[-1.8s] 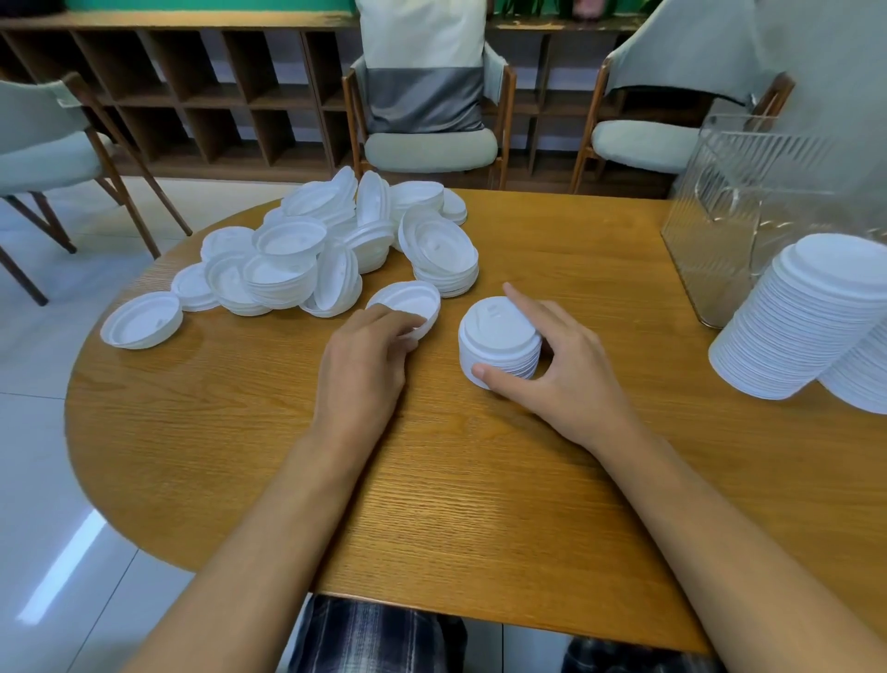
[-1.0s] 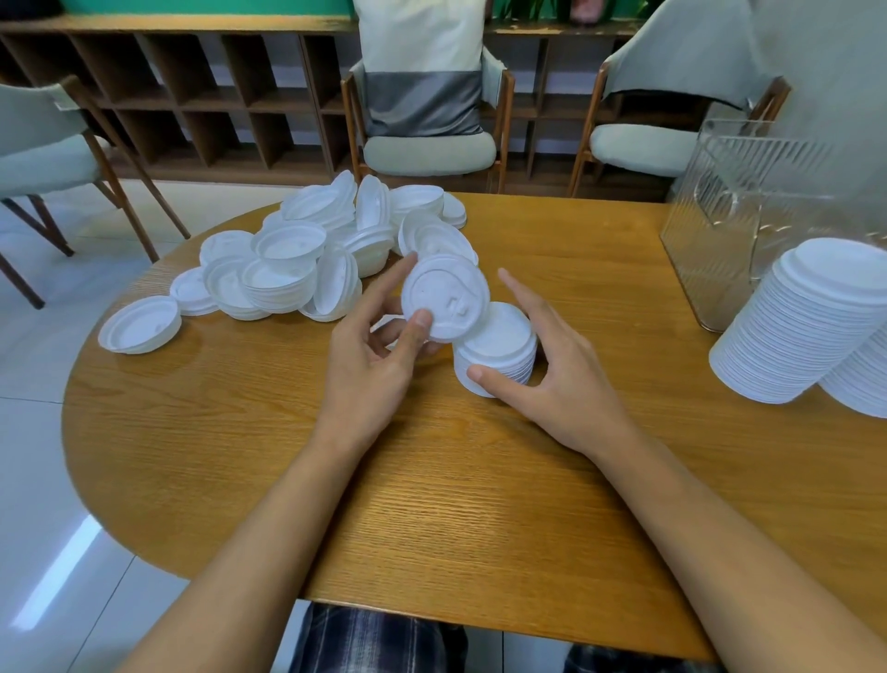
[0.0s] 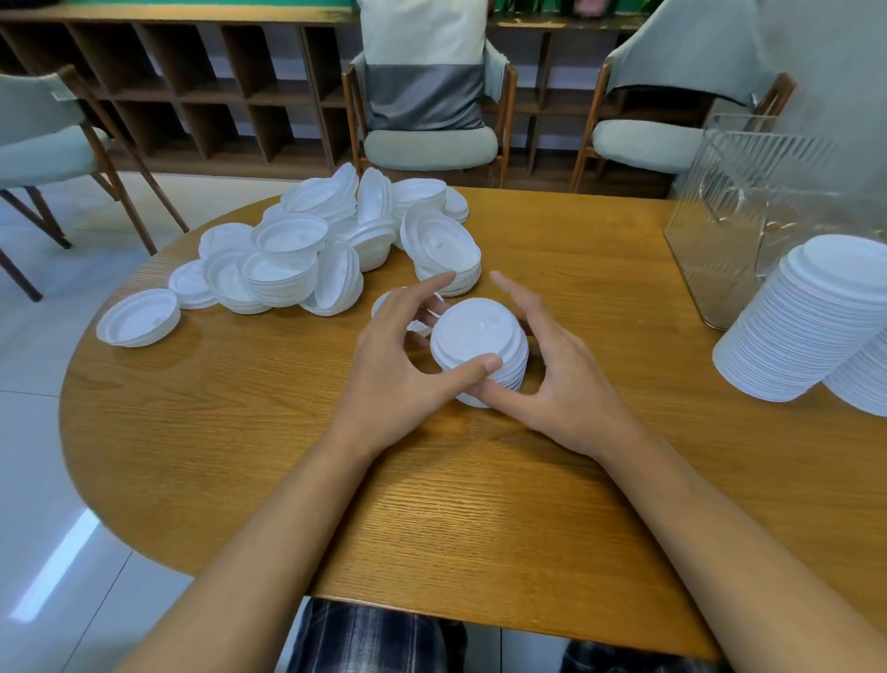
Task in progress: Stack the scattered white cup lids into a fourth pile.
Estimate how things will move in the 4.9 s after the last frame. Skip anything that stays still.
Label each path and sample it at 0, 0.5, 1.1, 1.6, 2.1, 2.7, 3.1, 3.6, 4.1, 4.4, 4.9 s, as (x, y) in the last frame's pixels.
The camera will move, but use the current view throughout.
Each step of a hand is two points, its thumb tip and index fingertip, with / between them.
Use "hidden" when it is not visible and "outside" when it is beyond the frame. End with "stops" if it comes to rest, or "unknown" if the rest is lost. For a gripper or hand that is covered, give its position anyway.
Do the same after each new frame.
short stack of white lids: (488, 372) (485, 371) (481, 367) (481, 368) (496, 354) (495, 350) (487, 358) (483, 362) (481, 361) (479, 359) (557, 333)
white cup lid: (475, 334) (472, 335) (479, 336) (479, 338) (496, 325) (495, 322) hidden hidden hidden hidden hidden
white cup lid: (398, 311) (398, 311) (398, 311) (398, 311) (416, 310) (421, 285) (472, 314) (479, 325) (480, 331) (475, 332) (562, 305)
left hand: (489, 362)/(456, 283) (495, 360)/(464, 296) (501, 364)/(466, 303) (482, 354)/(460, 313) (412, 346)/(423, 320) (404, 310)/(373, 267) (430, 316)/(444, 295) (486, 354)/(458, 286) (503, 355)/(477, 300) (503, 363)/(479, 302) (439, 313)/(456, 277)
right hand: (470, 384)/(487, 284) (468, 389)/(482, 291) (466, 391)/(487, 286) (466, 392)/(484, 301) (477, 375)/(505, 285) (474, 365)/(502, 275) (469, 373)/(489, 278) (468, 374)/(488, 281) (473, 383)/(491, 291) (471, 384)/(484, 298) (541, 351)/(564, 269)

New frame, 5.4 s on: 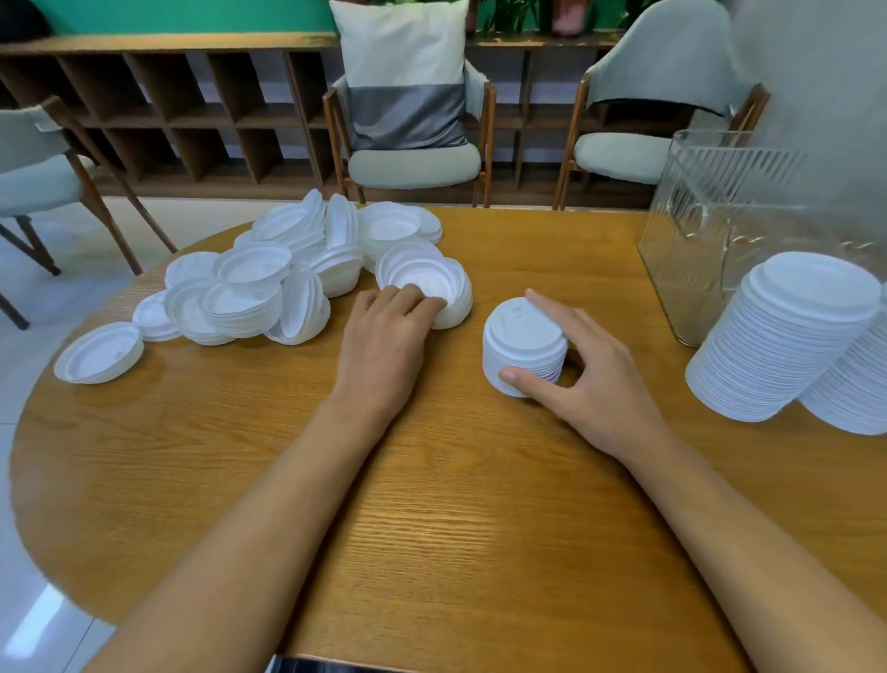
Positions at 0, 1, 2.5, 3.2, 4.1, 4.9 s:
white cup lid: (427, 283) (500, 311) (518, 335) (520, 334) hidden hidden
white cup lid: hidden (442, 286) (442, 286) (443, 296) (495, 312) (518, 331)
left hand: (405, 325)/(429, 303) (505, 326)/(483, 288) (542, 358)/(496, 312) (434, 329)/(448, 306) (459, 307)/(463, 274) (526, 362)/(508, 299)
right hand: (508, 375)/(529, 293) (509, 370)/(536, 281) (504, 387)/(527, 297) (500, 385)/(526, 296) (500, 378)/(548, 270) (504, 381)/(529, 293)

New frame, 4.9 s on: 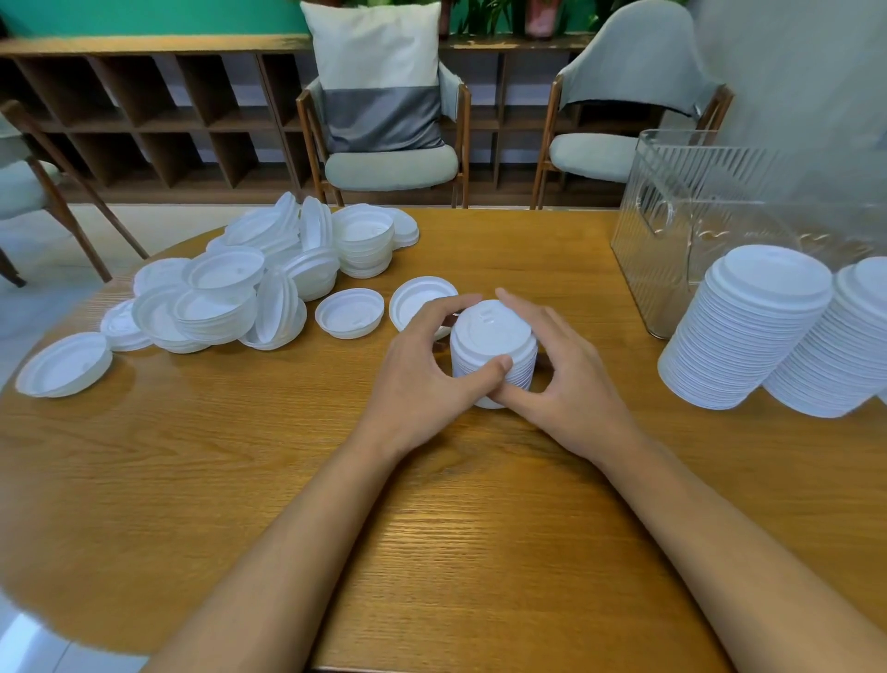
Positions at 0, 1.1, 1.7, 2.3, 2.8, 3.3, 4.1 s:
white cup lid: (421, 301) (425, 307) (435, 280) (493, 318) (497, 322) (505, 319) (505, 319)
left hand: (502, 359)/(483, 297) (427, 339)/(430, 314) (403, 288)/(398, 261) (486, 335)/(477, 293) (513, 345)/(480, 295) (434, 350)/(436, 322) (422, 344)/(424, 321)
right hand: (481, 379)/(503, 291) (484, 378)/(510, 289) (478, 368)/(512, 274) (478, 368)/(499, 292) (483, 372)/(507, 288) (483, 368)/(514, 283) (482, 366)/(512, 283)

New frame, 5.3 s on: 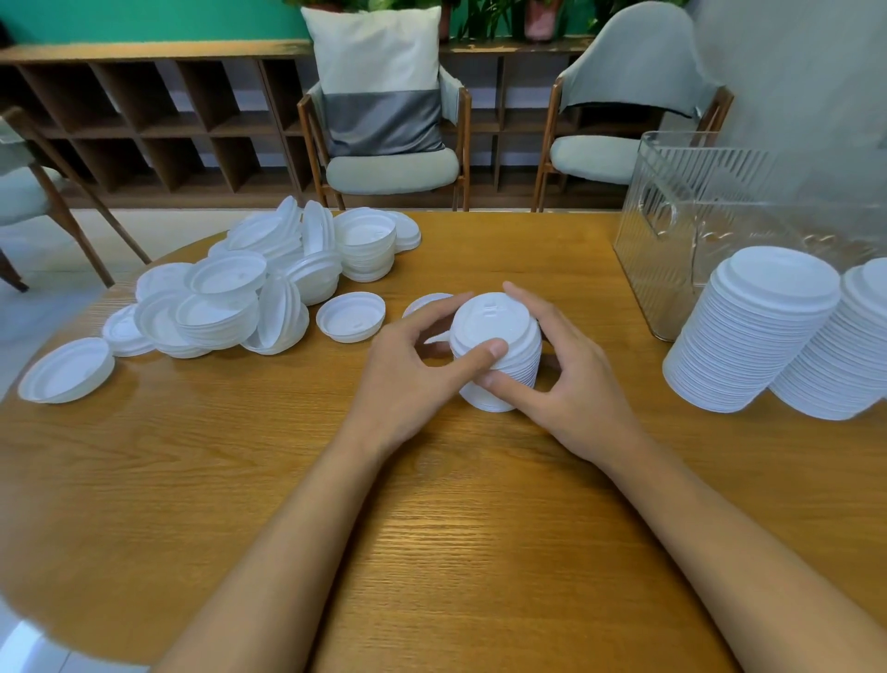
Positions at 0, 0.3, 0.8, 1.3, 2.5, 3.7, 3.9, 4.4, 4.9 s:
short stack of white lids: (498, 365) (496, 364) (496, 365) (496, 364) (513, 354) (495, 371) stops
white cup lid: (491, 323) (495, 325) (498, 328) (493, 326) (522, 323) hidden hidden hidden hidden
white cup lid: (431, 312) (431, 312) (431, 312) (431, 312) (464, 301) (490, 331) stops
left hand: (501, 346)/(479, 301) (512, 348)/(472, 309) (521, 350)/(485, 304) (505, 341)/(483, 300) (443, 308)/(432, 274) (502, 339)/(479, 301) (496, 346)/(480, 302) (497, 360)/(480, 307) (376, 346)/(366, 328)
right hand: (482, 378)/(506, 288) (481, 380)/(509, 282) (489, 379)/(513, 290) (481, 379)/(507, 289) (491, 362)/(533, 266) (477, 388)/(500, 294) stops

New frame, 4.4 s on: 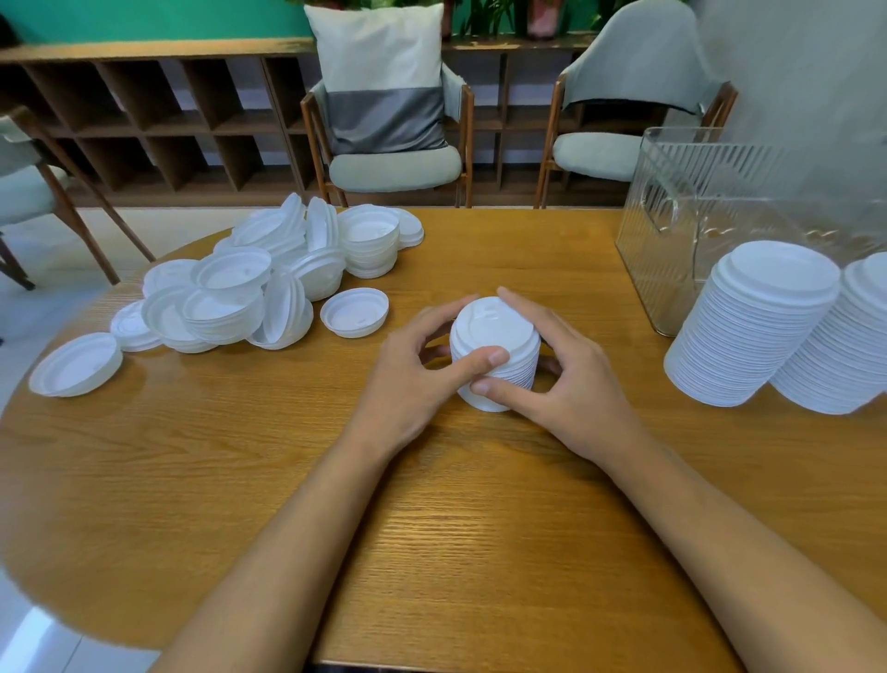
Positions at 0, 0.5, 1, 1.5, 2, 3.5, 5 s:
short stack of white lids: (495, 364) (494, 360) (508, 349) (508, 349) (488, 369) (501, 348) (499, 348)
white cup lid: (495, 327) (495, 325) (510, 316) (513, 315) hidden hidden hidden
white cup lid: (355, 312) (357, 310) (405, 312) (450, 301) (475, 329) (498, 314) (496, 314)
left hand: (500, 353)/(483, 301) (380, 341)/(369, 323) (409, 322)/(398, 300) (412, 293)/(417, 272) (461, 301)/(462, 313) (459, 316)/(456, 288) (407, 308)/(395, 299)
right hand: (480, 385)/(502, 290) (480, 384)/(500, 293) (491, 373)/(513, 290) (490, 363)/(512, 284) (474, 385)/(488, 295) (481, 369)/(508, 285) (480, 372)/(508, 287)

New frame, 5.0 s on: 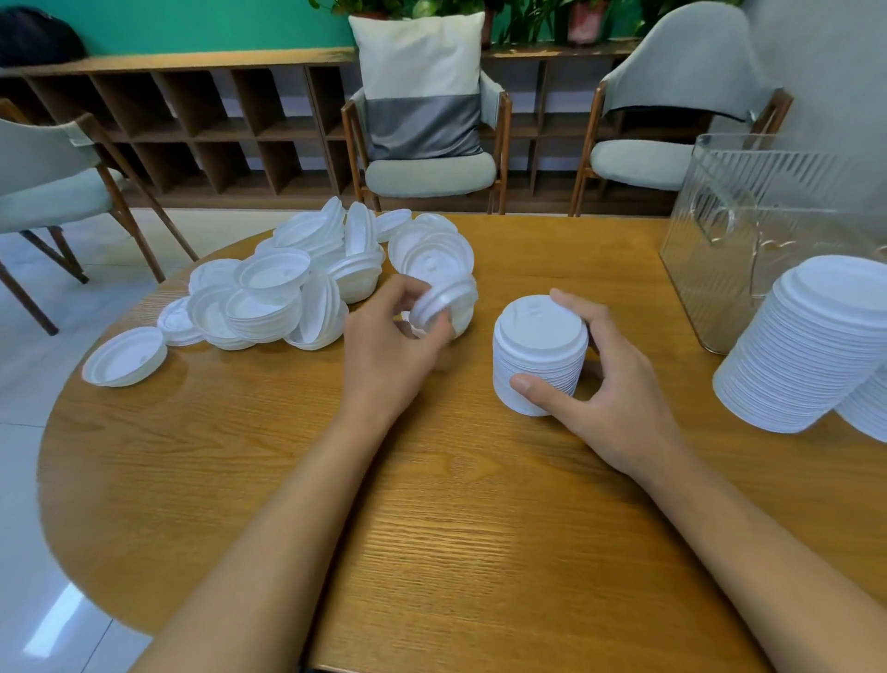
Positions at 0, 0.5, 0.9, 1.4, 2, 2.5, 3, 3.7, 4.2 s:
white cup lid: (443, 301) (467, 294) (533, 319) (538, 324) (540, 328) (541, 328) (540, 328) hidden hidden
white cup lid: hidden hidden (433, 310) (433, 310) (437, 314) (453, 320) (468, 284) (522, 321) (533, 327)
left hand: (444, 315)/(432, 305) (446, 290)/(457, 271) (510, 309)/(515, 300) (550, 350)/(524, 297) (446, 350)/(455, 315) (463, 346)/(460, 320) (455, 295)/(437, 246) (509, 334)/(505, 279) (553, 355)/(524, 293)
right hand: (519, 383)/(550, 297) (523, 376)/(568, 274) (522, 379)/(550, 284) (524, 379)/(550, 286) (516, 391)/(541, 299) (516, 391)/(543, 299) (518, 379)/(546, 290) (517, 382)/(542, 291) (518, 383)/(548, 283)

